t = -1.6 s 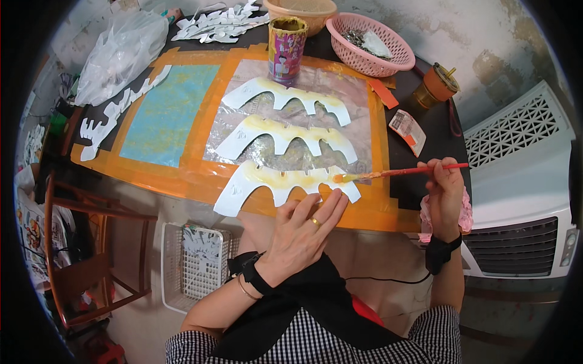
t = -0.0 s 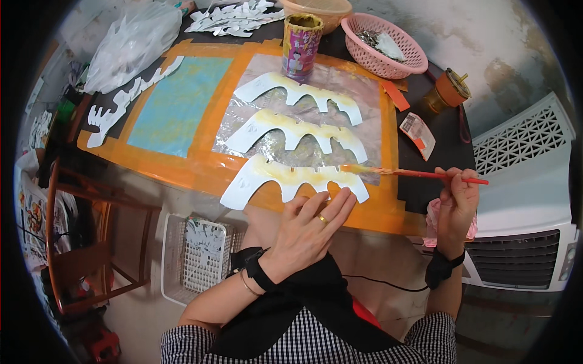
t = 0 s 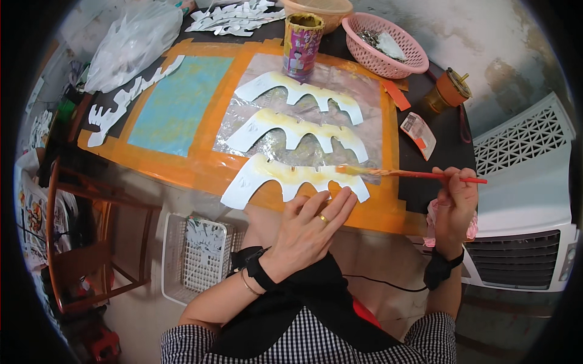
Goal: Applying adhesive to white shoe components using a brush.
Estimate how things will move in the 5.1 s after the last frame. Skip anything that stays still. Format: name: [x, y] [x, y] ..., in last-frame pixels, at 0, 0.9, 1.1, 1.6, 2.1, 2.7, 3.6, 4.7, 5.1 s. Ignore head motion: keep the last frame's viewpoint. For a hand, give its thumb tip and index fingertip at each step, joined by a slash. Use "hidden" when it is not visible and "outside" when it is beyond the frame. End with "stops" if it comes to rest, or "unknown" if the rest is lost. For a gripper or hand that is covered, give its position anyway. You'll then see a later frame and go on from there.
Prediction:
red-handled glue brush: [412, 174] [399, 175] [411, 177] [402, 176] [412, 178] [419, 182] [415, 194] [430, 182] [395, 192]
right hand: [456, 175]/[456, 174] [442, 173]/[445, 173] [453, 176]/[455, 175] [442, 173]/[445, 172] [451, 176]/[453, 176] [458, 181]/[459, 181] [448, 203]/[455, 204] [470, 202]/[476, 208] [433, 200]/[445, 203]

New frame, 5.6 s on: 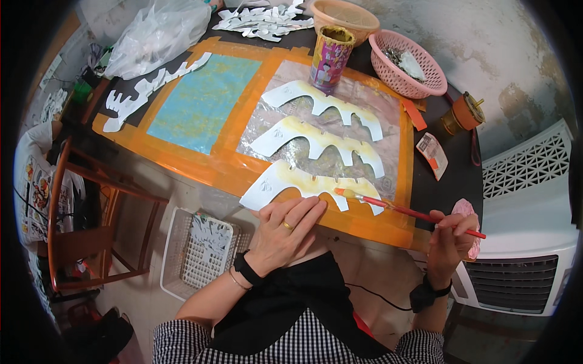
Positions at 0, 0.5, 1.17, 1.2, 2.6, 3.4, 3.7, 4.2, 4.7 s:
red-handled glue brush: [411, 212] [417, 207] [431, 208] [429, 208] [354, 214] [354, 212] [356, 213] [369, 196] [367, 202]
right hand: [445, 224]/[456, 230] [448, 221]/[457, 226] [463, 228]/[468, 233] [462, 228]/[467, 233] [386, 235]/[400, 241] [392, 225]/[407, 229] [396, 225]/[409, 228] [407, 212]/[420, 215] [409, 219]/[422, 220]

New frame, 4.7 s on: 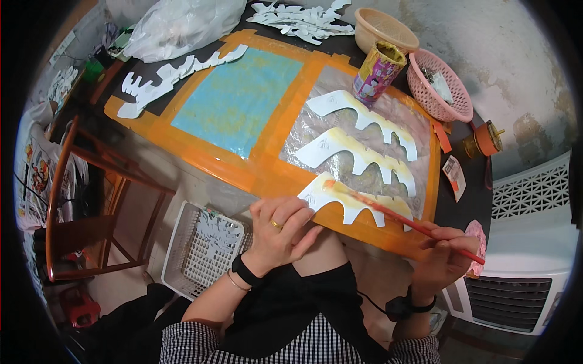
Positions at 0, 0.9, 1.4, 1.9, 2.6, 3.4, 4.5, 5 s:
red-handled glue brush: [404, 221] [394, 229] [413, 217] [396, 232] [401, 226] [499, 101] [472, 83] [421, 202]
right hand: [441, 239]/[450, 241] [421, 255]/[431, 259] [445, 252]/[450, 251] [442, 258]/[438, 256] [429, 249]/[438, 255] [541, 127]/[539, 125] [513, 93]/[512, 91] [466, 203]/[463, 202]

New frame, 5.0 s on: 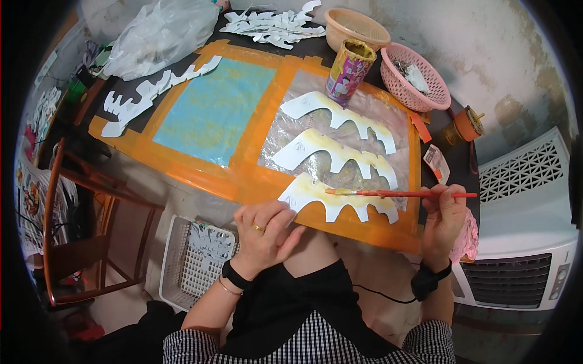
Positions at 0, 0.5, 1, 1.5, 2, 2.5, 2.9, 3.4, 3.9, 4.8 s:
red-handled glue brush: [402, 194] [398, 210] [388, 213] [387, 206] [390, 215] [404, 226] [407, 236] [442, 227] [462, 184] [452, 143]
white arched shoe component with glue: [336, 200] [336, 200] [336, 200] [336, 200] [336, 200] [336, 200] [336, 200] [335, 199] [334, 197] [192, 139]
left hand: [297, 229]/[291, 214] [297, 230]/[290, 214] [297, 230]/[291, 214] [298, 230]/[292, 214] [298, 230]/[292, 214] [296, 229]/[291, 214] [293, 229]/[287, 213] [284, 229]/[277, 208] [289, 214]/[283, 201] [153, 152]/[155, 140]
right hand: [448, 189]/[446, 189] [435, 220]/[443, 222] [440, 236]/[441, 236] [426, 228]/[435, 232] [431, 239]/[436, 240] [438, 250]/[444, 252] [450, 271]/[446, 262] [470, 253]/[476, 255] [491, 216]/[496, 215] [486, 175]/[484, 172]

